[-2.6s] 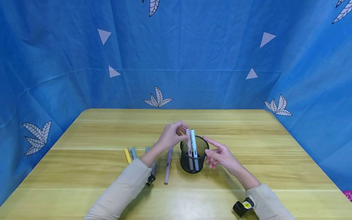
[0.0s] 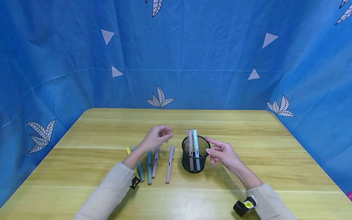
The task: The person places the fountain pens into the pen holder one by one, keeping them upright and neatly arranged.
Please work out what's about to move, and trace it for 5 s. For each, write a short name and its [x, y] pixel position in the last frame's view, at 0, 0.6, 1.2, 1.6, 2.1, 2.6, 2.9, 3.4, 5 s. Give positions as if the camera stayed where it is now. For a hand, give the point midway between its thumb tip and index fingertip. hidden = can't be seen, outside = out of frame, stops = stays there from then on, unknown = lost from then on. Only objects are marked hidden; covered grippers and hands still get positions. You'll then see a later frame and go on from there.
left hand: [174, 133] [169, 134] [164, 134] [160, 134] [154, 135] [148, 137] [144, 138] [138, 139] [131, 149]

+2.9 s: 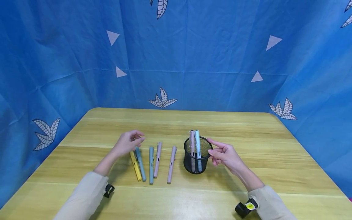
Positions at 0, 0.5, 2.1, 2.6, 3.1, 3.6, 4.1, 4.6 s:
left hand: [147, 137] [141, 139] [133, 148] [135, 149] stops

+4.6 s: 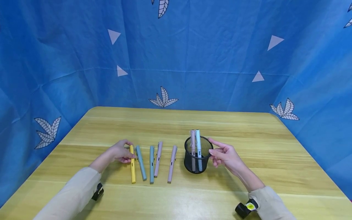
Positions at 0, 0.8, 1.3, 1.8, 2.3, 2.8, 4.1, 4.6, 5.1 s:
yellow fountain pen: [133, 164] [131, 157] [133, 154] [140, 151] [147, 149] [154, 147] [170, 142] [176, 140] [182, 132]
left hand: [137, 150] [137, 143] [139, 139] [144, 135] [153, 133] [158, 133] [175, 126] [180, 123] [184, 117]

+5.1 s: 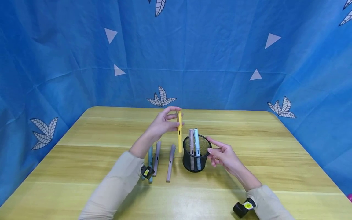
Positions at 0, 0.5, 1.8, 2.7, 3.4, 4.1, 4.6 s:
yellow fountain pen: [180, 131] [184, 129] [187, 137] [189, 144] [190, 150] stops
left hand: [182, 116] [183, 114] [187, 121] [191, 128] [193, 135] [191, 132] [186, 131]

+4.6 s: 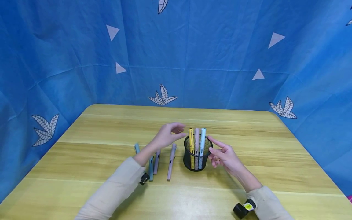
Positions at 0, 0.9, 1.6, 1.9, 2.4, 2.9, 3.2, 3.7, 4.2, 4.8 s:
gray-blue fountain pen: [137, 150] [137, 150] [137, 150] [137, 150] [137, 150] [137, 150] [137, 150] [137, 150] [137, 150] [140, 161]
left hand: [187, 130] [176, 131] [169, 132] [166, 133] [158, 135] [151, 137] [145, 139] [141, 143] [141, 145] [141, 148]

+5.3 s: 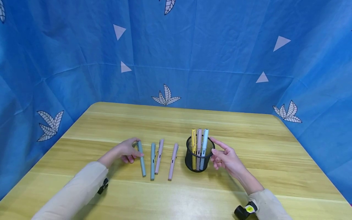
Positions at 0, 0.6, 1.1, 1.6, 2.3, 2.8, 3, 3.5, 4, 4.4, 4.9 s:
gray-blue fountain pen: [142, 159] [141, 158] [140, 159] [140, 159] [140, 157] [142, 150] [144, 149] [152, 141] [158, 140] [164, 138] [169, 136]
left hand: [144, 147] [144, 145] [144, 146] [144, 147] [143, 145] [143, 138] [145, 137] [157, 127] [165, 125] [170, 124] [176, 122]

